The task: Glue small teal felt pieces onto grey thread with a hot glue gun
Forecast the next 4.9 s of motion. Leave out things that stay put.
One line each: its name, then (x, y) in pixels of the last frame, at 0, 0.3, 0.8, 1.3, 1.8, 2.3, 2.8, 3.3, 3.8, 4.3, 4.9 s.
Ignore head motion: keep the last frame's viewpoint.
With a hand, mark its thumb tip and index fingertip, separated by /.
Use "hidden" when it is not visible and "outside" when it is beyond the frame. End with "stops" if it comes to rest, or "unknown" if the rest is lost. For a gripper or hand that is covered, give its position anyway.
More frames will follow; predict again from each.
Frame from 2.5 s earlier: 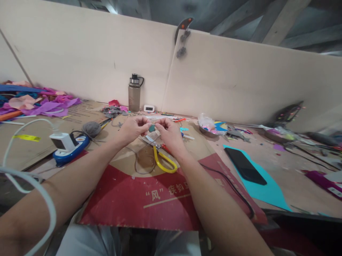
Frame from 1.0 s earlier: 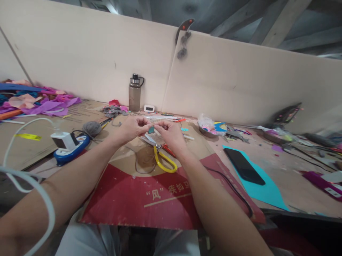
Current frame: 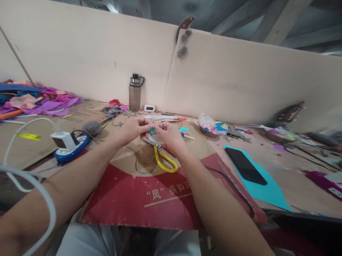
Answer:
small teal felt piece with grey thread: (152, 132) (153, 132) (150, 130) (153, 131) (135, 114) (132, 110) (136, 113) (137, 117) stops
blue hot glue gun: (182, 137) (182, 137) (182, 137) (182, 137) (182, 137) (171, 132) (167, 125) (161, 114) (156, 116) stops
left hand: (156, 127)/(153, 130) (156, 127)/(154, 131) (153, 126)/(150, 130) (156, 130)/(155, 130) (135, 113)/(135, 113) (131, 107)/(129, 108) (135, 110)/(134, 111) (137, 113)/(136, 115) stops
right hand: (155, 126)/(155, 131) (155, 127)/(156, 131) (155, 126)/(154, 128) (156, 128)/(156, 130) (151, 128)/(148, 132) (171, 130)/(175, 132) unknown

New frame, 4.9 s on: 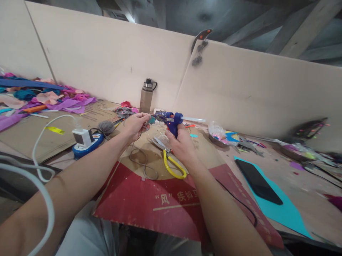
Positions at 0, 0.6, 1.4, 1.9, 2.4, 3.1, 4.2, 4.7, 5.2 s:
small teal felt piece with grey thread: (152, 120) (152, 120) (152, 119) (151, 119) (152, 120) (154, 124) (164, 129) stops
blue hot glue gun: (173, 121) (173, 121) (173, 120) (174, 120) (179, 120) hidden (195, 146) stops
left hand: (153, 116)/(150, 118) (153, 116)/(150, 118) (152, 116)/(150, 117) (151, 116)/(149, 117) (153, 117)/(151, 118) (159, 126)/(161, 125) (164, 127)/(165, 128) (166, 125)/(165, 126) (168, 125)/(166, 125)
right hand: (168, 130)/(167, 124) (168, 130)/(167, 123) (168, 131)/(167, 123) (168, 130)/(167, 122) (173, 128)/(172, 125) (174, 125)/(176, 127) (168, 128)/(167, 130) stops

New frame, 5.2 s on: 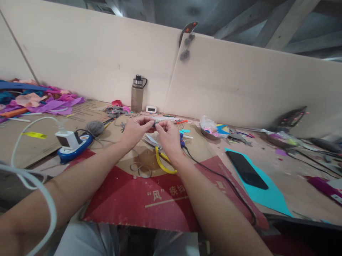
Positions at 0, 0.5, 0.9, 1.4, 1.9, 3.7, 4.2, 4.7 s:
small teal felt piece with grey thread: (155, 124) (155, 124) (156, 125) (156, 127) (154, 128) (141, 114) (140, 113) (137, 112)
blue hot glue gun: (181, 141) (181, 141) (181, 141) (181, 141) (181, 141) hidden (174, 135) (172, 119)
left hand: (157, 122)/(156, 122) (157, 122)/(154, 123) (157, 123)/(155, 124) (158, 124)/(156, 124) (157, 123)/(155, 126) (139, 110)/(140, 112) (139, 109)/(138, 111) (136, 108)/(134, 111)
right hand: (157, 124)/(157, 126) (157, 124)/(157, 127) (158, 124)/(158, 127) (159, 124)/(159, 125) (157, 125)/(157, 127) (158, 127)/(155, 134) (176, 139)/(177, 140) (171, 124)/(170, 123)

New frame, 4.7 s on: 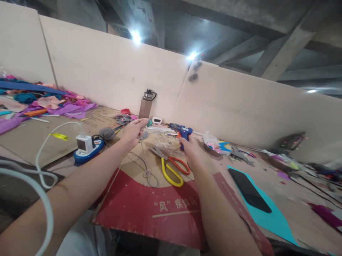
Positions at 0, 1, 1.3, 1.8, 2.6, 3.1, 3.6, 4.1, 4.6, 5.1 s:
small teal felt piece with grey thread: (150, 123) (152, 126) (152, 126) (153, 126) (152, 126) (151, 124) (155, 126) (164, 131) (165, 133) (167, 134)
blue hot glue gun: (183, 133) (174, 130) (174, 131) (174, 130) (174, 131) (180, 131) (185, 141) (189, 152) stops
left hand: (150, 120)/(147, 121) (153, 122)/(150, 125) (153, 123)/(151, 123) (153, 123)/(151, 123) (153, 123)/(152, 123) (151, 121)/(149, 122) (154, 124)/(153, 123) (162, 130)/(163, 129) (167, 130)/(165, 131) (168, 132)/(167, 132)
right hand: (179, 136)/(178, 136) (170, 138)/(169, 132) (170, 139)/(169, 132) (170, 139)/(169, 132) (169, 139)/(169, 132) (175, 137)/(176, 134) unknown

